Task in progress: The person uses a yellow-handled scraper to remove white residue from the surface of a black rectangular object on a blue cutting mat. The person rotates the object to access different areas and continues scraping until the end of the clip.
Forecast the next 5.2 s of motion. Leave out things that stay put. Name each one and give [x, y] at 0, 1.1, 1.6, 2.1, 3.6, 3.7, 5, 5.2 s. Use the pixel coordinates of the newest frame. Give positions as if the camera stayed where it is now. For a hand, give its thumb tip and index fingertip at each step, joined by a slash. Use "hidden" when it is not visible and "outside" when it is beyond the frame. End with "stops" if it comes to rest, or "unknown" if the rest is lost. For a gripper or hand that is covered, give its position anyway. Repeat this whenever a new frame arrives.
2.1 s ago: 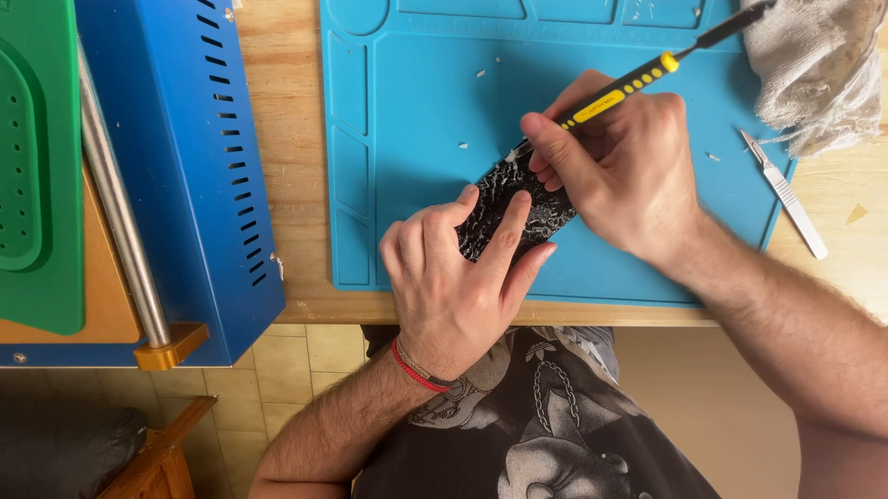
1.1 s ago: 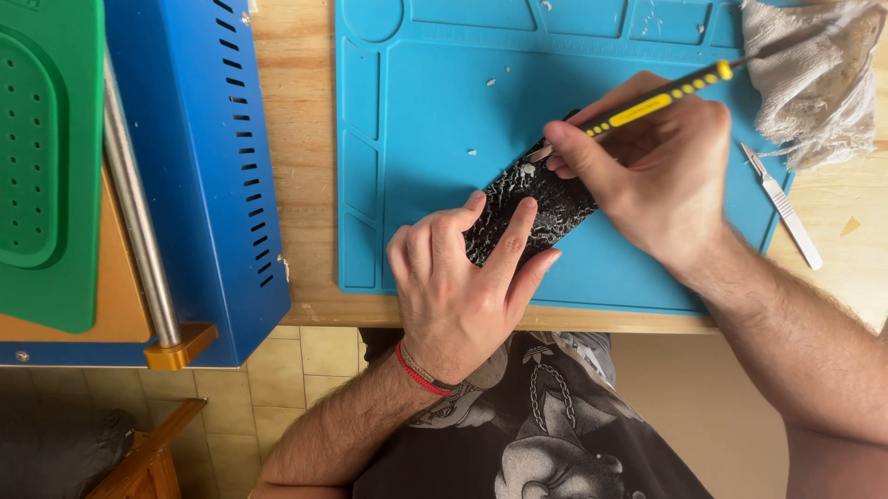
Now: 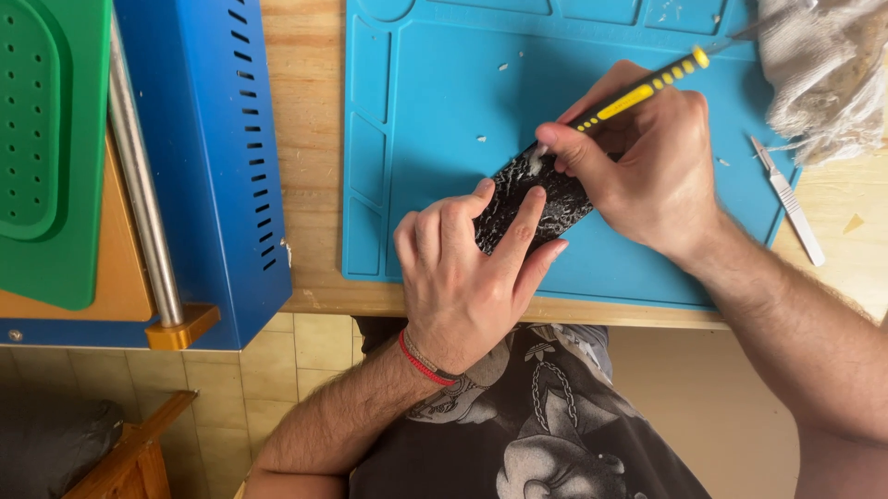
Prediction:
yellow and black handled scraper: [649, 86] [665, 74] [658, 68] [656, 70] [638, 89] [632, 93] [625, 98] [624, 96]
right hand: [537, 128]/[571, 129] [546, 114]/[579, 120] [548, 119]/[576, 124] [546, 132]/[578, 133] [531, 128]/[562, 134] [529, 136]/[560, 140] [527, 148]/[555, 154] [527, 143]/[555, 151]

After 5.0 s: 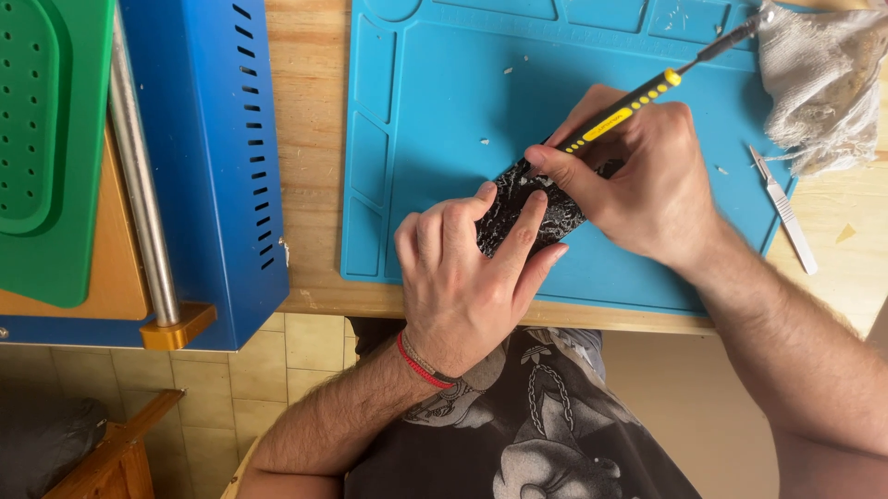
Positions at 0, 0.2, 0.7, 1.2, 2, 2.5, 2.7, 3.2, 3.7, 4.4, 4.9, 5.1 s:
yellow and black handled scraper: [629, 105] [628, 103] [644, 90] [636, 105] [624, 109] [640, 101] [628, 107] [620, 101] [616, 102] [626, 94] [620, 98] [610, 103]
right hand: [530, 152]/[558, 159] [530, 147]/[558, 156] [538, 135]/[566, 139] [531, 140]/[557, 149] [519, 149]/[549, 156] [534, 134]/[562, 146] [526, 141]/[553, 150] [519, 145]/[550, 146] [518, 145]/[547, 152] [527, 139]/[557, 145] [522, 143]/[550, 149] [513, 153]/[544, 157]

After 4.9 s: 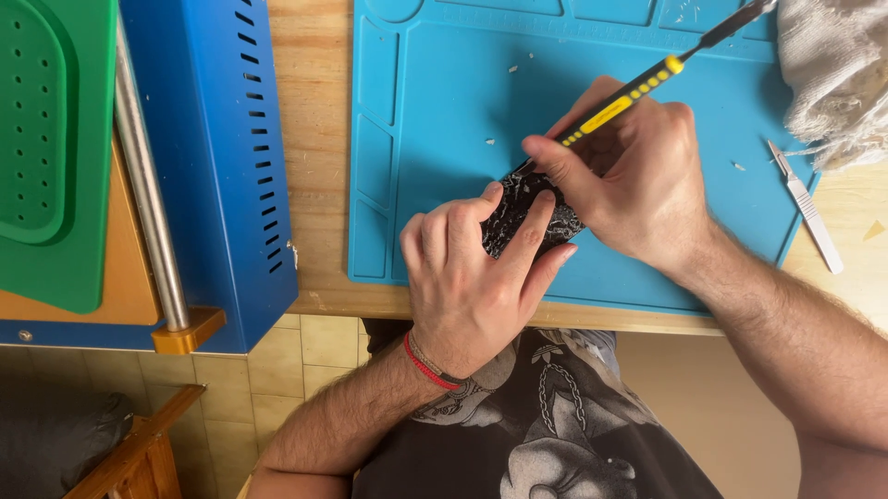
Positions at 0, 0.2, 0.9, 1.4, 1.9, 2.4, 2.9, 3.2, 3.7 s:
yellow and black handled scraper: [629, 94] [618, 100] [628, 95] [633, 93] [623, 100] [611, 109] [609, 112] [609, 108] [604, 118]
right hand: [528, 142]/[557, 148] [519, 153]/[551, 156] [521, 142]/[555, 143] [528, 135]/[561, 142] [526, 146]/[563, 152] [517, 157]/[550, 166] [516, 169]/[553, 172] [518, 170]/[550, 173] [514, 178]/[552, 179]

